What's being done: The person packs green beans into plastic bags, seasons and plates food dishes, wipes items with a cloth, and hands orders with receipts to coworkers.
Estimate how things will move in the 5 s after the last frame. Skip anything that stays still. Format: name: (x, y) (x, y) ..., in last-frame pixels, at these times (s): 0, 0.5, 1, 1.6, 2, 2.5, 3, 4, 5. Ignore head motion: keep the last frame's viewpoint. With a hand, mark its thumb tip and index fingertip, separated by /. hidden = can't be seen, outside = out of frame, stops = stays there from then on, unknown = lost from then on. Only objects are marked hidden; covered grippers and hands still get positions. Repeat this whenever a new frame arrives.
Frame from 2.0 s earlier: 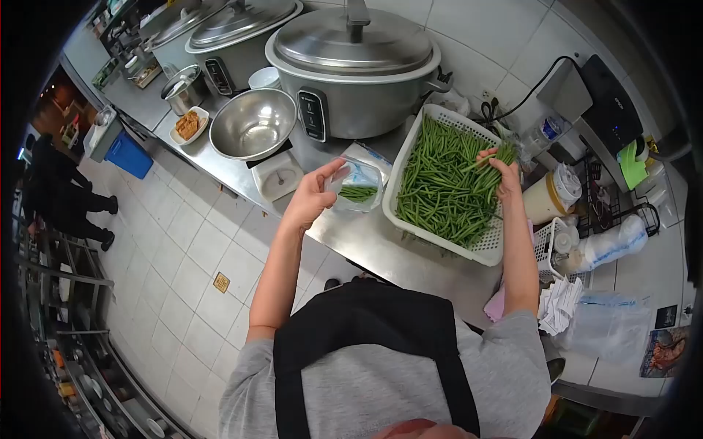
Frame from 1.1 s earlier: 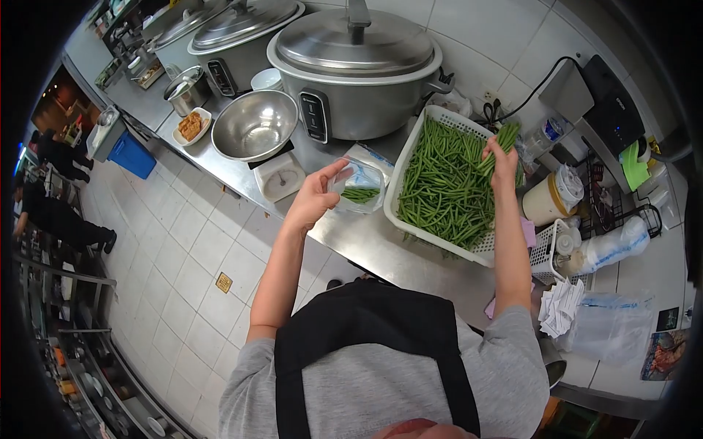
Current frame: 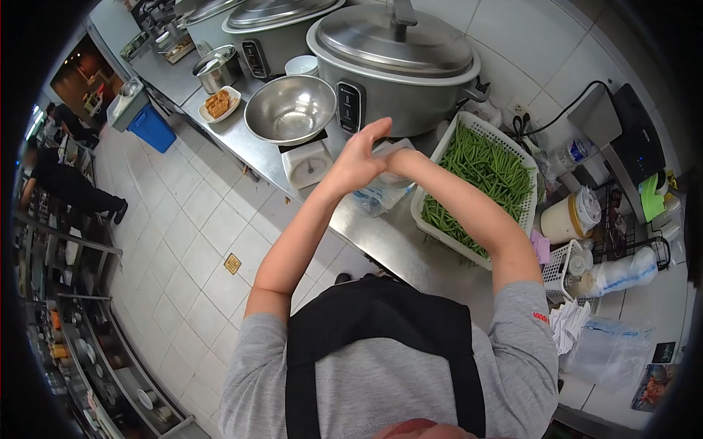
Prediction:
clear plastic bag: (381, 191) (381, 183) (389, 179) (383, 196) (382, 194) (383, 195) (385, 196) (392, 188) (379, 184)
handful of green beans: hidden hidden hidden (482, 231) (479, 202) (504, 166) (523, 169) (519, 145) (381, 185)
left hand: (376, 163)/(391, 122) (362, 155)/(385, 141) (354, 179)/(372, 148) (351, 201)/(367, 167) (351, 199)/(365, 162) (353, 198)/(365, 161) (355, 198)/(369, 160) (371, 189)/(386, 152) (377, 158)/(388, 119)
right hand: (369, 175)/(363, 153) (404, 173)/(397, 164) (433, 143)/(434, 142) (489, 243)/(475, 220) (487, 214)/(487, 193) (493, 176)/(505, 159) (519, 163)/(518, 157) (518, 128)/(516, 128) (377, 170)/(371, 169)

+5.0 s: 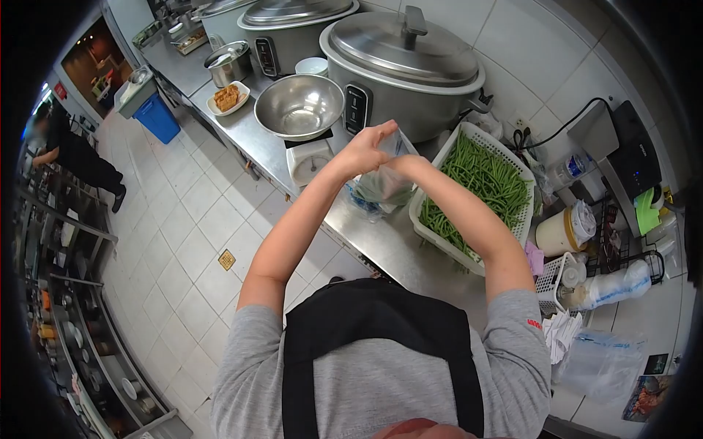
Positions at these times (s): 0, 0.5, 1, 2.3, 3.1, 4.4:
clear plastic bag: (380, 184) (384, 185) (386, 210) (382, 207) (387, 211) (419, 167)
left hand: (380, 159)/(393, 123) (382, 158)/(395, 125) (364, 199)/(385, 185) (359, 208)/(381, 182) (360, 208)/(383, 182) (421, 176)/(439, 145)
right hand: (379, 171)/(373, 171) (378, 165)/(374, 164) (489, 167)/(490, 167) (472, 185)/(481, 154) (493, 194)/(489, 172) (478, 272)/(496, 268)

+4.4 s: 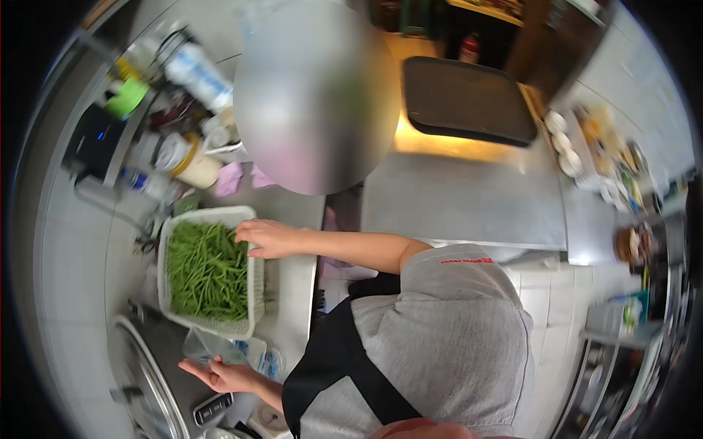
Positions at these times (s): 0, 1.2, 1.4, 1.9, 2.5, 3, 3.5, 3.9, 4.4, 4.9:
clear plastic bag: (212, 348) hidden hidden hidden hidden (558, 362) stops
bamboo steamer of dumplings: (631, 245) (631, 245) (624, 244) (626, 243) (584, 223) stops
bamboo steamer of chicken feet: hidden (641, 243) (641, 243) (641, 243) (641, 243) (637, 242) (619, 236) stops
left hand: (211, 363)/(183, 361) (557, 254)/(568, 234) (604, 253)/(615, 237) (607, 238)/(615, 226) (583, 231)/(585, 211) (627, 255)/(630, 243) (609, 250)/(606, 235) (610, 262)/(608, 249) (493, 329)/(487, 326) (506, 317)/(501, 314)
right hand: (251, 256)/(238, 241) (626, 264)/(627, 262) (631, 259)/(633, 256) (631, 255)/(632, 253) (644, 249)/(641, 247) (644, 247)/(643, 243) (629, 242)/(625, 236) (625, 209)/(621, 204) (623, 189)/(620, 188) (624, 188)/(620, 188)

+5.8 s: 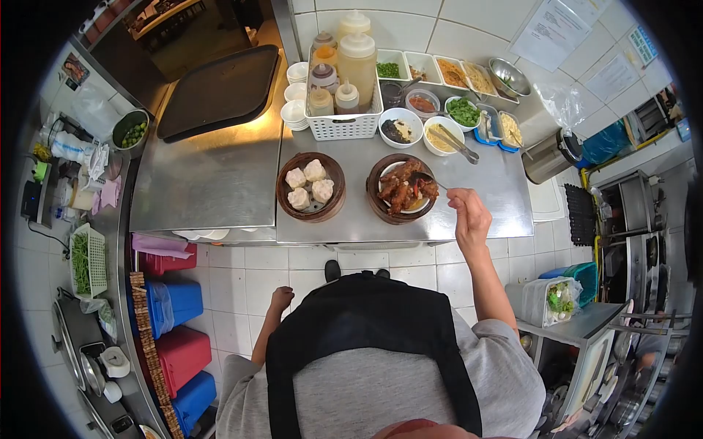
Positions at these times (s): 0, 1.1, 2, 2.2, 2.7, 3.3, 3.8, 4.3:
small metal spoon: (432, 181) (444, 181) (439, 181) (450, 176) (439, 189) (438, 185) (416, 127) (409, 136)
left hand: (293, 294)/(292, 290) (289, 305)/(288, 303) (291, 303)/(291, 300) (292, 304)/(292, 300) (290, 302)/(290, 300) (289, 303)/(289, 301) (291, 299)/(291, 297) (296, 311)/(296, 312)
right hand: (458, 196)/(453, 194) (477, 203)/(467, 199) (470, 201)/(461, 195) (480, 206)/(471, 197) (463, 202)/(455, 200) (465, 202)/(456, 200) (436, 121)/(432, 122) (438, 104)/(440, 104)

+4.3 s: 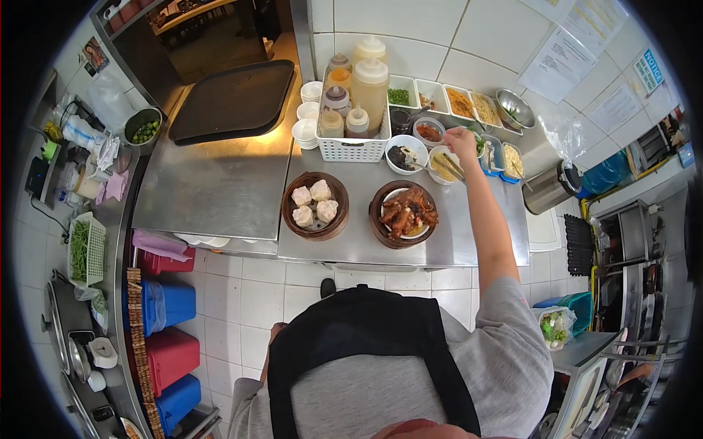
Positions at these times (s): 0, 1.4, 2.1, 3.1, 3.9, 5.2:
long metal spoon: (440, 136) (426, 196) (465, 194) (440, 137) hidden (440, 141)
squeeze bottle of dark sauce: (331, 124) (331, 124) (331, 124) (331, 124) (326, 100) (354, 181)
squeeze bottle of reddish sauce: (357, 123) (357, 123) (357, 123) (357, 123) (428, 109) (470, 239)
left hand: (290, 325)/(289, 326) (286, 304)/(286, 304) (286, 307)/(287, 305) (269, 178)/(261, 164) (334, 95)/(325, 78) (375, 215)/(381, 188)
right hand: (444, 133)/(446, 133) (456, 188)/(447, 190) (499, 208)/(489, 204) (452, 127)/(457, 120) (442, 106)/(457, 94) (460, 249)/(475, 235)

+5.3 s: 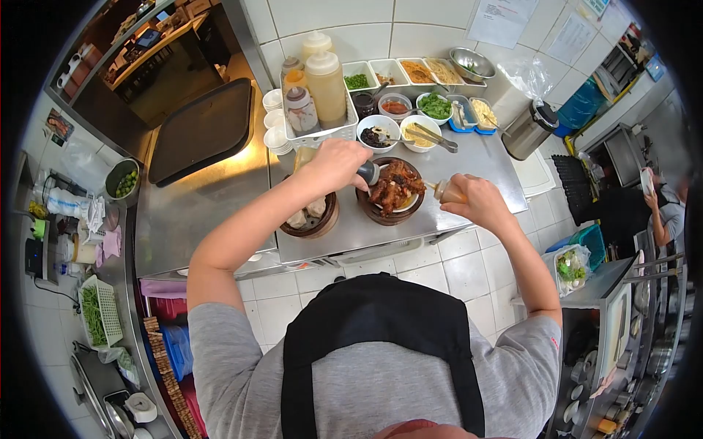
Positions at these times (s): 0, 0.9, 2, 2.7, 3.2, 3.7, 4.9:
squeeze bottle of dark sauce: (335, 166) (296, 112) (299, 124) stops
squeeze bottle of reddish sauce: (453, 193) (448, 177) (336, 175) (314, 194) (347, 148) (333, 113) (332, 114)
left hand: (361, 190)/(360, 162) (310, 100)/(300, 85) (275, 134)/(259, 119) (212, 227)/(203, 217) (212, 248)/(205, 240) (226, 239)/(218, 230) (261, 291)/(248, 282)
right hand: (447, 207)/(458, 190) (432, 189)/(440, 178) (327, 194)/(335, 170) (317, 215)/(317, 190) (315, 144)/(324, 127) (327, 125)/(338, 98) (443, 219)/(449, 215)

